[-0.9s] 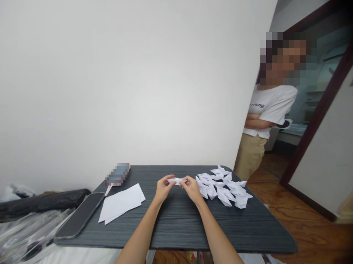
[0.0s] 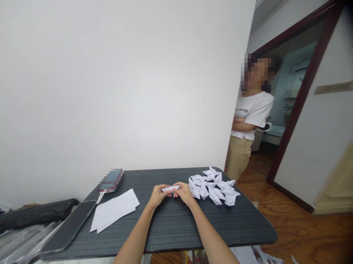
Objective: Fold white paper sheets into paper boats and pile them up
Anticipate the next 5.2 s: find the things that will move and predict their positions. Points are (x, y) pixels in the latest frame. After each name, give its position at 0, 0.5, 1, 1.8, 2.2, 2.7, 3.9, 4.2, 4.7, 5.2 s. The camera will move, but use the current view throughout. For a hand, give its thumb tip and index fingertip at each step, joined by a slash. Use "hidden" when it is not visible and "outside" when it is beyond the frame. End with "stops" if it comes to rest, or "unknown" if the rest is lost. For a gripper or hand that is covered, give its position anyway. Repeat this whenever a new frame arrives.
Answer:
white paper boat: (170, 189) (172, 191) (172, 193) (192, 192) stops
white paper sheet: (115, 210) (115, 210) (115, 210) (120, 207) (120, 206) (118, 207) (172, 184) (173, 189) (170, 180) (173, 187)
left hand: (172, 190)/(173, 188) (168, 187)/(171, 183) (166, 188)/(168, 193) (130, 217)/(132, 199) (129, 216)/(130, 203) (131, 211)/(131, 210) (163, 181)/(165, 182) (162, 182)/(165, 183) (164, 180)/(165, 177) (170, 183)/(173, 181)
right hand: (173, 189)/(173, 187) (174, 185)/(173, 189) (176, 188)/(173, 188) (178, 203)/(172, 199) (184, 198)/(180, 195) (183, 199)/(179, 196) (178, 182)/(174, 181) (180, 184)/(176, 182) (183, 181)/(183, 171) (179, 180)/(178, 180)

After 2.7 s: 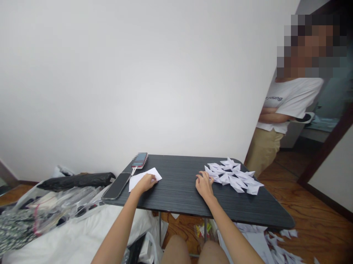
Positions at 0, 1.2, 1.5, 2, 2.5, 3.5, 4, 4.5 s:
white paper sheet: (148, 178) (190, 166) (191, 170) (189, 164) (191, 168) (191, 171) stops
left hand: (157, 182)/(156, 182) (183, 163)/(184, 164) (182, 163)/(184, 165) (183, 162)/(184, 161) (189, 164)/(191, 164) (188, 164)/(189, 163) (186, 162)/(187, 162) (184, 161)/(185, 161)
right hand: (199, 179)/(196, 177) (196, 165)/(192, 164) (197, 167)/(194, 166) (201, 164)/(201, 156) (197, 163)/(196, 163) (194, 165)/(194, 166) (196, 163)/(196, 165) (194, 166)/(192, 169)

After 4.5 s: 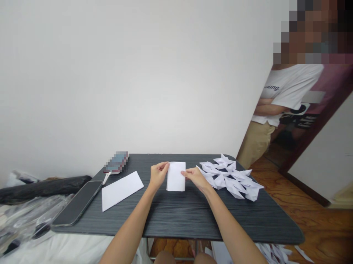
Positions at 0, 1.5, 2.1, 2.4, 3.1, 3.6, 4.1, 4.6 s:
white paper sheet: (176, 177) (180, 172) (182, 169) (184, 168) (183, 174) (184, 173) (185, 172) (184, 180)
left hand: (170, 165)/(171, 164) (172, 166)/(174, 168) (181, 165)/(183, 167) (178, 164)/(179, 165) (174, 168)/(177, 168) (178, 168)/(179, 176) (179, 170)/(181, 173) (181, 175)/(180, 183)
right hand: (183, 172)/(180, 175) (190, 168)/(186, 172) (191, 165)/(191, 162) (187, 168)/(184, 166) (187, 172)/(184, 169) (190, 171)/(186, 169) (190, 172)/(187, 170) (189, 169)/(185, 168)

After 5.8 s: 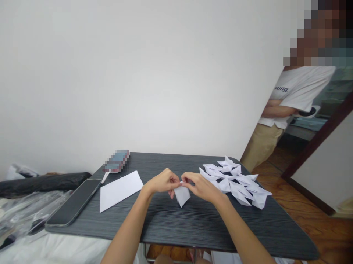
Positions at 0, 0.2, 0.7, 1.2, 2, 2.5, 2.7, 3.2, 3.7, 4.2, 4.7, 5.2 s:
white paper sheet: (182, 194) (180, 195) (183, 186) (182, 187) (186, 169) (188, 173) (187, 173) (188, 173) (189, 176) (189, 175) (188, 177) (190, 174)
left hand: (183, 185)/(178, 193) (183, 184)/(178, 192) (181, 179)/(177, 188) (183, 175)/(179, 183) (178, 167)/(181, 163) (181, 175)/(184, 174) (180, 172)/(182, 171) (181, 170)/(183, 170) (184, 172)/(185, 173) (185, 173)/(185, 176) (188, 174)/(188, 167) (182, 177)/(187, 176)
right hand: (184, 184)/(183, 186) (185, 184)/(185, 184) (183, 174)/(180, 178) (182, 175)/(180, 180) (191, 169)/(188, 167) (194, 169)/(190, 162) (194, 168)/(189, 163) (191, 170)/(191, 172) (191, 173)/(196, 175) (190, 172)/(194, 162) (190, 173)/(192, 161) (193, 172)/(190, 174)

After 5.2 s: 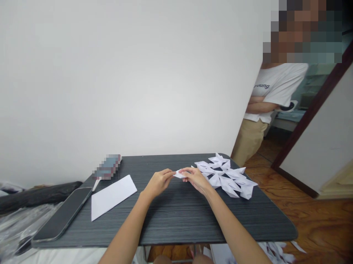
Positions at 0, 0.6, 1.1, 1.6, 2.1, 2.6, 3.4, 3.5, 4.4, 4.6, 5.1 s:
white paper sheet: (180, 174) (180, 178) (181, 180) (180, 182) (180, 180) (180, 176) (174, 191) (174, 192) (178, 190) (179, 188) (177, 187)
left hand: (173, 177)/(178, 175) (171, 171)/(174, 183) (174, 175)/(177, 179) (175, 178)/(174, 184) (174, 178)/(178, 180) (173, 173)/(175, 172) (173, 182)/(174, 179) (175, 188)/(176, 187) (177, 195)/(177, 190) (175, 192)/(177, 190) (173, 190)/(176, 190)
right hand: (183, 171)/(181, 173) (182, 175)/(177, 171) (184, 177)/(180, 177) (183, 177)/(177, 175) (181, 173)/(179, 176) (179, 175)/(178, 171) (177, 183)/(177, 181) (178, 184)/(176, 184) (179, 187)/(175, 188) (178, 193)/(173, 189) (176, 191)/(173, 189)

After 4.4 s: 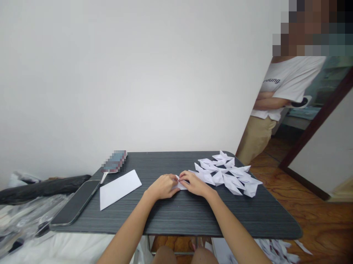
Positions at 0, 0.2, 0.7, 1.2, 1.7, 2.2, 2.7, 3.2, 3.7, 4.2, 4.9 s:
white paper sheet: (180, 185) (181, 183) (179, 182) (177, 183) (174, 183) (175, 184) (174, 180) (172, 174) stops
right hand: (182, 182)/(178, 184) (180, 188)/(176, 184) (178, 186)/(176, 185) (179, 181)/(177, 183) (182, 181)/(177, 179) (186, 191)/(179, 187) (181, 181)/(179, 178) (180, 174)/(177, 176) (178, 177)/(176, 179) (179, 176)/(176, 173) (180, 179)/(179, 177)

